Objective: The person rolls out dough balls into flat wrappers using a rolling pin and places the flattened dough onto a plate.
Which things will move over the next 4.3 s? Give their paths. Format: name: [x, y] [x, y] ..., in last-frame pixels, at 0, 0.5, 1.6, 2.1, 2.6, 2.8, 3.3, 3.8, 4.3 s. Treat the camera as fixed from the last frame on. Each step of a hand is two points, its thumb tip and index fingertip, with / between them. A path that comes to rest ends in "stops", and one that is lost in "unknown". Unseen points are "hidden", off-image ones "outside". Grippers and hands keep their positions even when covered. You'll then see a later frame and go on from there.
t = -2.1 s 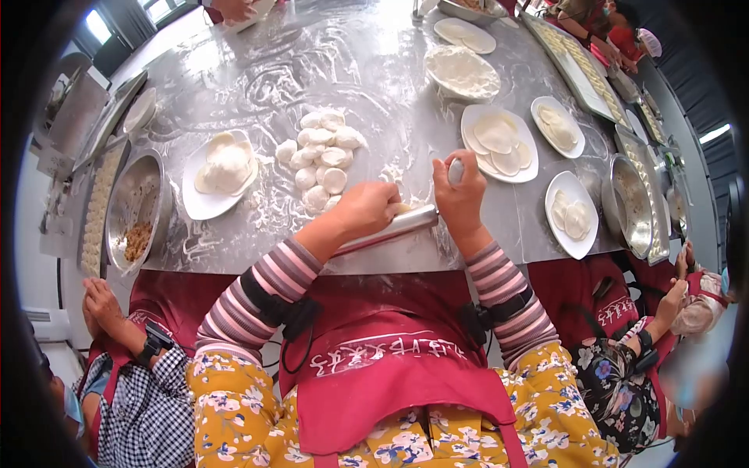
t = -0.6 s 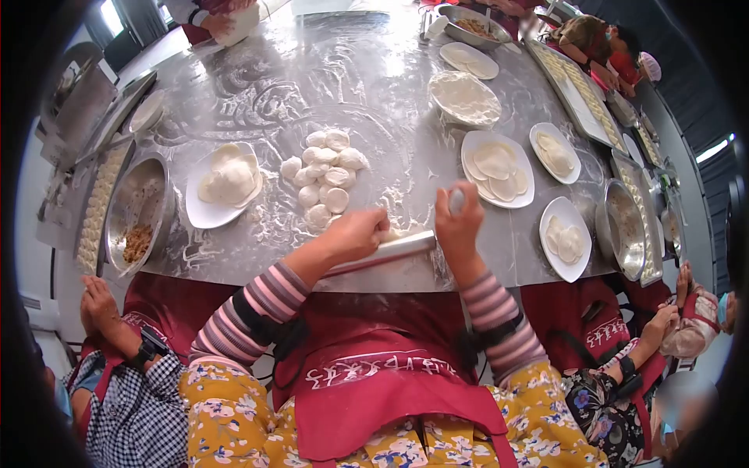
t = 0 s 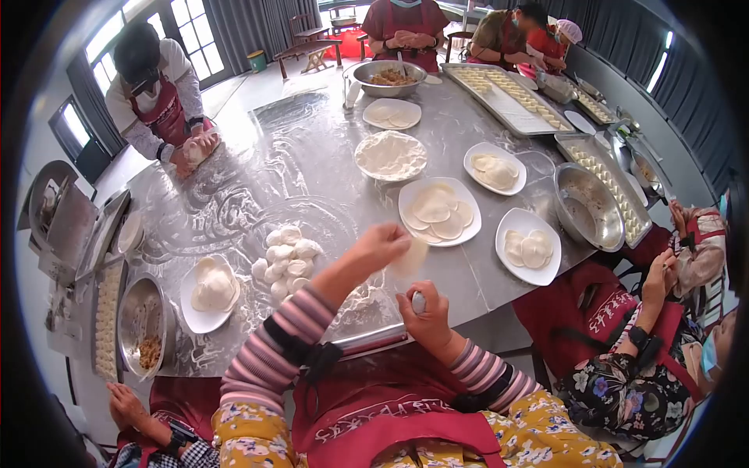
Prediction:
flat round dough wrapper: [408, 256] [442, 213] stops
left hand: [408, 243]/[408, 242] [284, 275]/[286, 272] unknown

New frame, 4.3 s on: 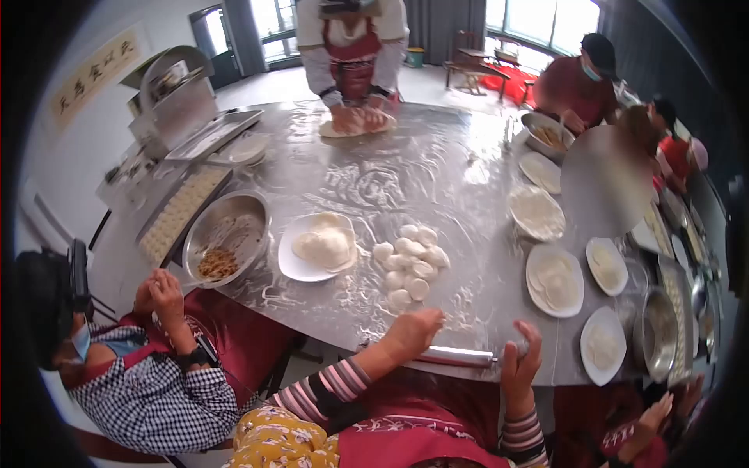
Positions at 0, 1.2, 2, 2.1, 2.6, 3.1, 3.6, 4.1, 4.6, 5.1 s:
right hand: [513, 346]/[529, 327] [510, 341]/[516, 339] stops

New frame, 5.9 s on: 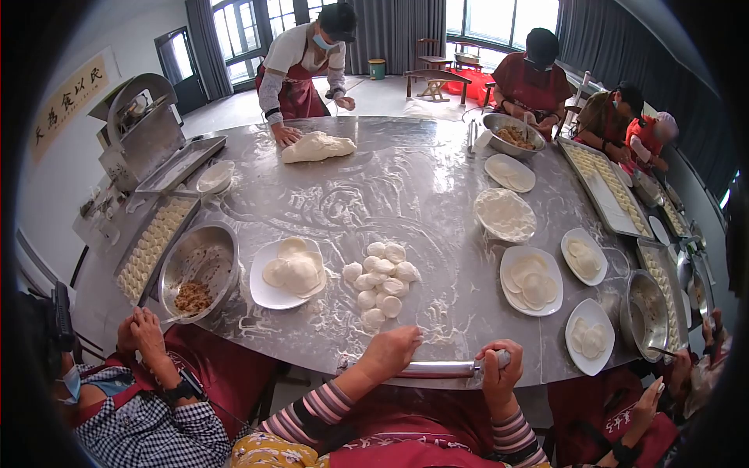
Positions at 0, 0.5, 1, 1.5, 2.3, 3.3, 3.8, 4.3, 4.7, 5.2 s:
steel rolling pin with handle: [417, 369] [416, 369] [416, 368] [425, 373] [438, 374] [439, 374] [427, 366] [424, 365] [426, 349] [427, 348]
small white dough piece: hidden hidden hidden [422, 347] [411, 343] [410, 345] [418, 348] [426, 346] [438, 336] [441, 331]
right hand: [489, 351]/[498, 347] [489, 350]/[497, 346] [488, 350]/[497, 347] [490, 349]/[494, 349] [484, 332]/[495, 327] [485, 329]/[496, 324] [479, 329]/[486, 325] [486, 322]/[494, 321] [479, 301]/[487, 299] [478, 299]/[485, 296]

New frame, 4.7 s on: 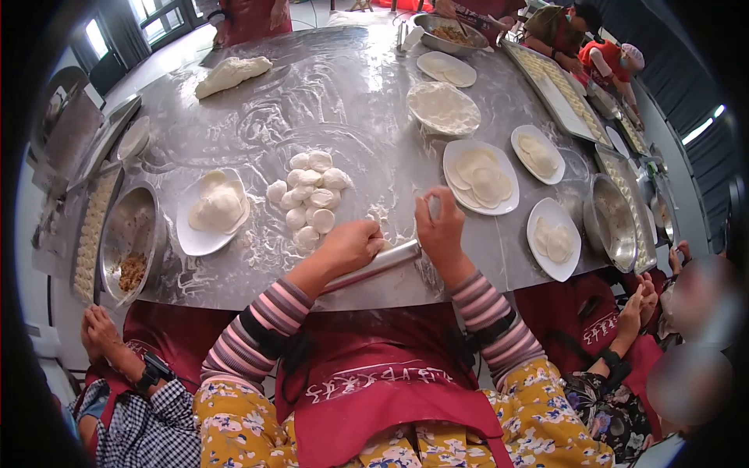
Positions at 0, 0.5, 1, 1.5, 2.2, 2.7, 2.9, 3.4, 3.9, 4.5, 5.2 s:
steel rolling pin with handle: [369, 264] [370, 263] [364, 259] [381, 292] [363, 293] [364, 297] [366, 285] [373, 282] [370, 283] [370, 285] [363, 264]
small white dough piece: [384, 247] [387, 242] [376, 239] [439, 218] [480, 176] stops
small white dough piece: [323, 220] [323, 220] [323, 220] [323, 220] [320, 221] [340, 237] [349, 244] [369, 261] [376, 262] [372, 266] [377, 247]
left hand: [376, 242]/[373, 241] [376, 241]/[374, 240] [367, 243]/[364, 241] [452, 208]/[450, 207] [328, 224]/[311, 211] [364, 246]/[354, 244] [367, 256]/[360, 255] [362, 255]/[362, 253] [367, 254]/[366, 253] [364, 260]/[362, 257] [369, 254]/[366, 252]
right hand: [421, 201]/[430, 197] [419, 199]/[428, 194] [415, 193]/[424, 188] [439, 253]/[451, 249] [442, 250]/[449, 247] [442, 249]/[446, 251] [436, 236]/[441, 234] [439, 226]/[444, 225] [440, 227]/[446, 227] [439, 239]/[446, 235] [427, 206]/[433, 203]

